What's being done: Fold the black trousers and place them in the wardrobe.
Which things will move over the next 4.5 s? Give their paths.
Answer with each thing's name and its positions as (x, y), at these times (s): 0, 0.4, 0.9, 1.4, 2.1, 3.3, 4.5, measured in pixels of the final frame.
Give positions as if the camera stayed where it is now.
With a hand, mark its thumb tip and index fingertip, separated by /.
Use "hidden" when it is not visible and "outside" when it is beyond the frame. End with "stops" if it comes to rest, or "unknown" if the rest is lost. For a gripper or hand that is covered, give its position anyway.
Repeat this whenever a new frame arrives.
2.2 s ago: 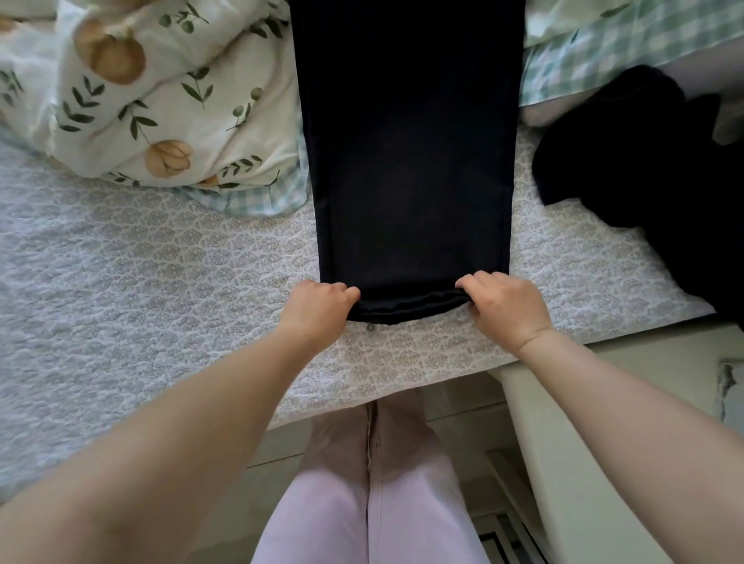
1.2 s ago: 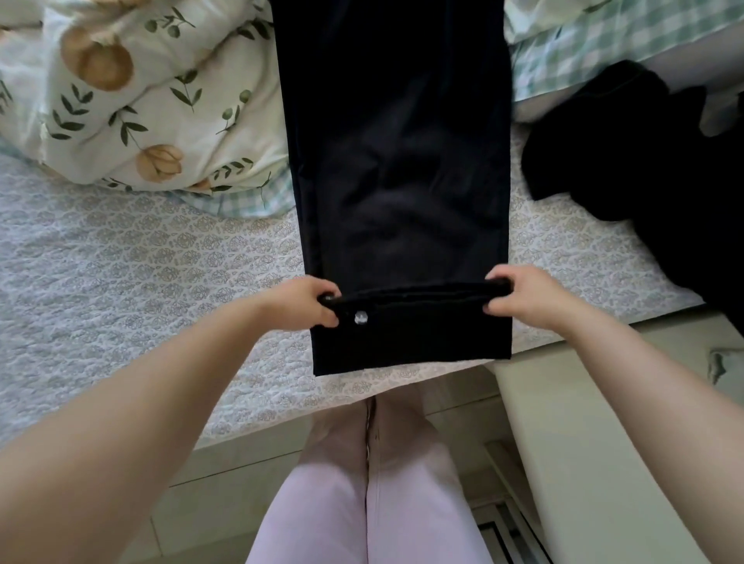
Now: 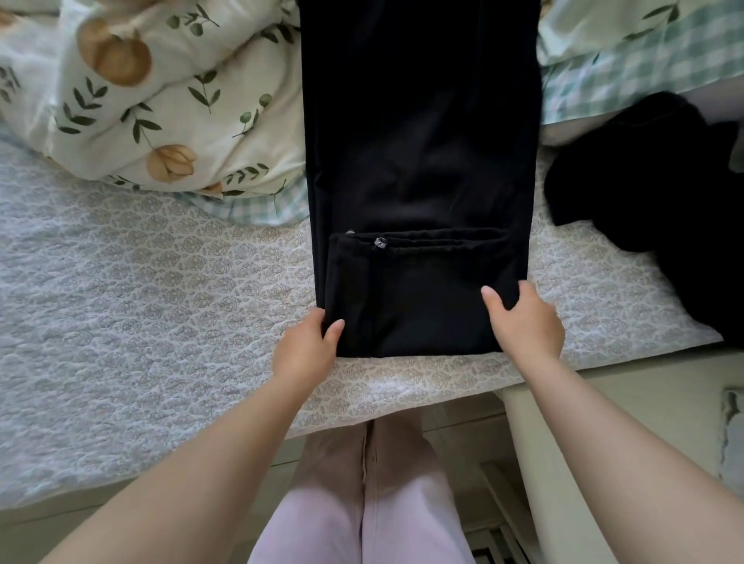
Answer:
black trousers: (421, 174) (422, 171) (421, 174) (415, 169) (406, 200) (403, 193) (407, 116)
left hand: (337, 316)/(326, 326) (334, 303)/(318, 304) (341, 327)/(358, 280) (336, 340)/(349, 334) (315, 395)/(324, 392) (303, 270)/(300, 277) (264, 228)/(259, 248)
right hand: (490, 285)/(516, 281) (500, 290)/(517, 299) (484, 328)/(467, 275) (503, 345)/(456, 316) (501, 408)/(496, 410) (478, 278)/(513, 268) (546, 256)/(537, 262)

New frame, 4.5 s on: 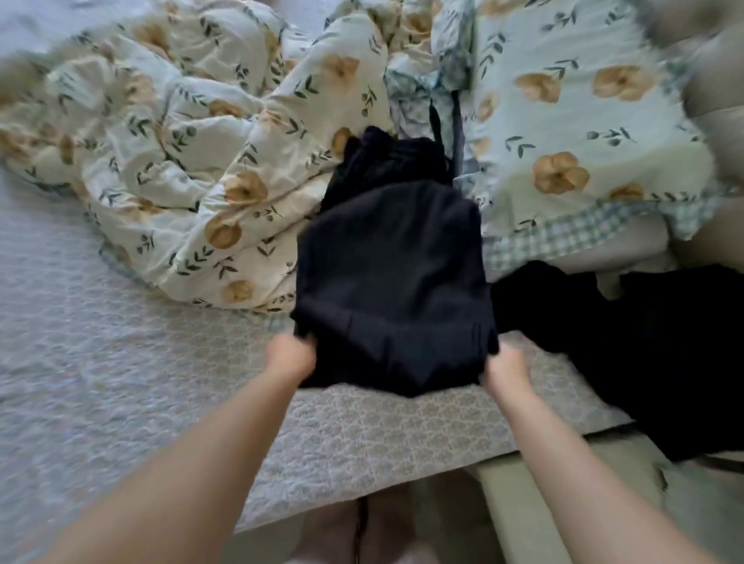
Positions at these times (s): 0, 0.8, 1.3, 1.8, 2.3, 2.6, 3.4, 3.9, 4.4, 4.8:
black trousers: (393, 273) (391, 337) (391, 328) (390, 304) (390, 299) (394, 304) (389, 301) (390, 301) (392, 299) (395, 424)
left hand: (305, 336)/(298, 349) (320, 452)/(290, 442) (309, 409)/(316, 389) (332, 325)/(329, 343) (330, 322)/(318, 312) (353, 260)/(333, 248) (356, 325)/(352, 296) (357, 408)/(369, 364) (331, 381)/(356, 371) (333, 482)/(328, 465)
right hand: (480, 354)/(478, 358) (468, 465)/(480, 475) (490, 419)/(485, 416) (466, 332)/(468, 334) (442, 335)/(459, 320) (442, 284)/(456, 265) (425, 329)/(432, 306) (423, 416)/(415, 366) (451, 386)/(428, 369) (470, 487)/(458, 474)

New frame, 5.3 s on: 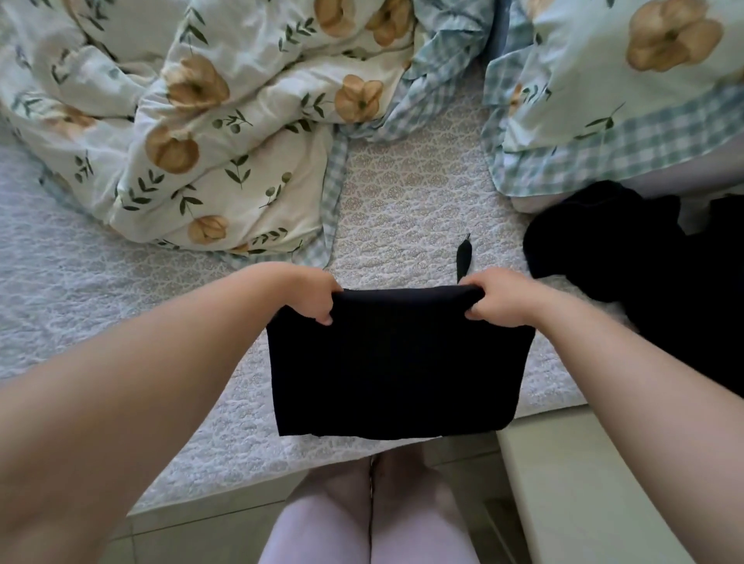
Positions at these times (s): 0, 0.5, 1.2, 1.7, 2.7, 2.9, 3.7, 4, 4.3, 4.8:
black trousers: (399, 363) (396, 361) (413, 382) (404, 378) (398, 367) (396, 365) (558, 353) outside hidden hidden
left hand: (333, 318)/(338, 304) (388, 319)/(380, 287) (392, 396)/(417, 375) (404, 333)/(396, 307) (347, 337)/(336, 337) (352, 337)/(344, 349) (463, 220)/(430, 217) outside/(677, 192) unknown
right hand: (468, 313)/(461, 310) (446, 265)/(444, 279) (435, 311)/(440, 292) (426, 289)/(423, 292) (450, 347)/(463, 346) (439, 359)/(443, 353) (714, 377)/(661, 368) outside unknown

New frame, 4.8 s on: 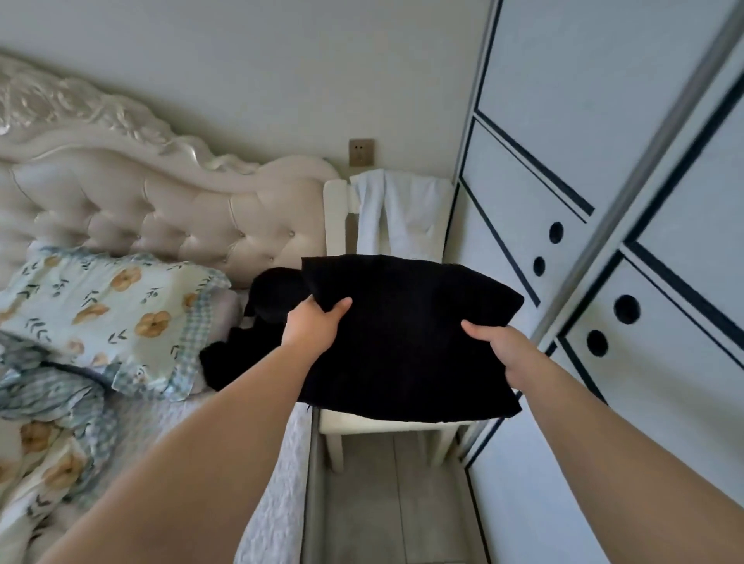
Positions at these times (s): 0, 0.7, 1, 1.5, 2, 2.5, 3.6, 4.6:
black trousers: (407, 340) (575, 542) outside outside hidden hidden hidden hidden
left hand: (346, 293)/(329, 299) (499, 401)/(467, 379) (556, 528)/(508, 479) outside unknown
right hand: (457, 322)/(457, 325) (674, 558)/(653, 535) outside outside unknown

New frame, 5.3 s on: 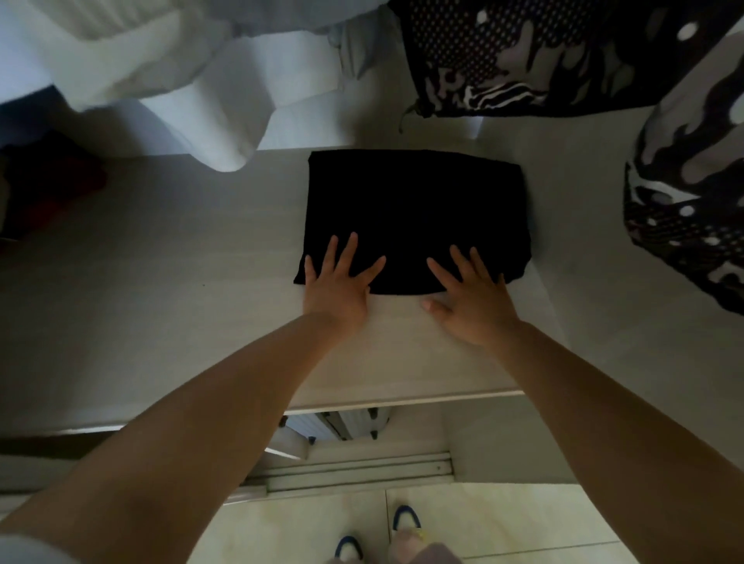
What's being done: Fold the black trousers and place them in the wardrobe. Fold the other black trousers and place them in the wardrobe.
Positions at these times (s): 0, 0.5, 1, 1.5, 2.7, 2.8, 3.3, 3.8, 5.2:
black trousers: (416, 221) (421, 184) (419, 174) (425, 170) hidden hidden hidden hidden hidden
left hand: (368, 280)/(382, 249) (383, 250)/(379, 218) (398, 246)/(387, 211) (328, 272)/(316, 236) outside outside unknown
right hand: (424, 297)/(432, 253) (441, 245)/(437, 212) (434, 228)/(434, 198) (360, 254)/(361, 221) outside outside outside unknown

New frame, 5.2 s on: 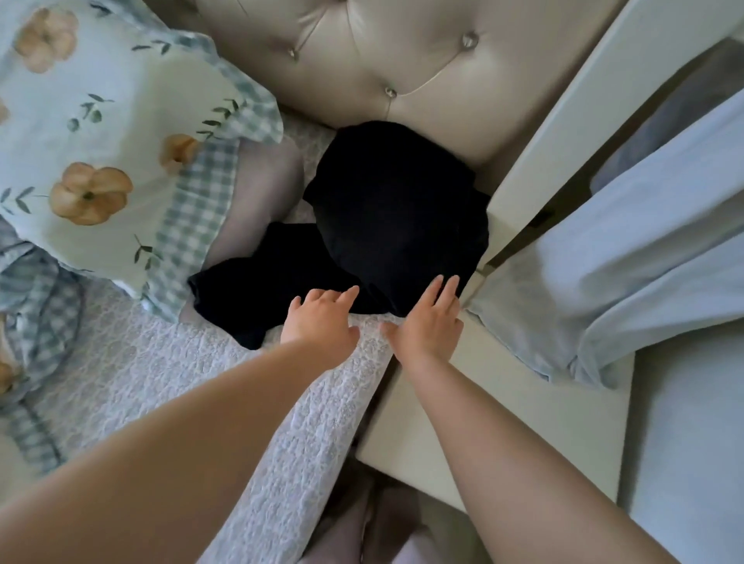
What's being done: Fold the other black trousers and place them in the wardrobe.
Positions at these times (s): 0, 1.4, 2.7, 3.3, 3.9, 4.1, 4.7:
black trousers: (366, 233) (460, 213) (399, 351) (355, 333) (306, 399) (275, 362) (313, 190)
left hand: (356, 317)/(354, 273) outside unknown
right hand: (385, 316)/(441, 275) outside unknown

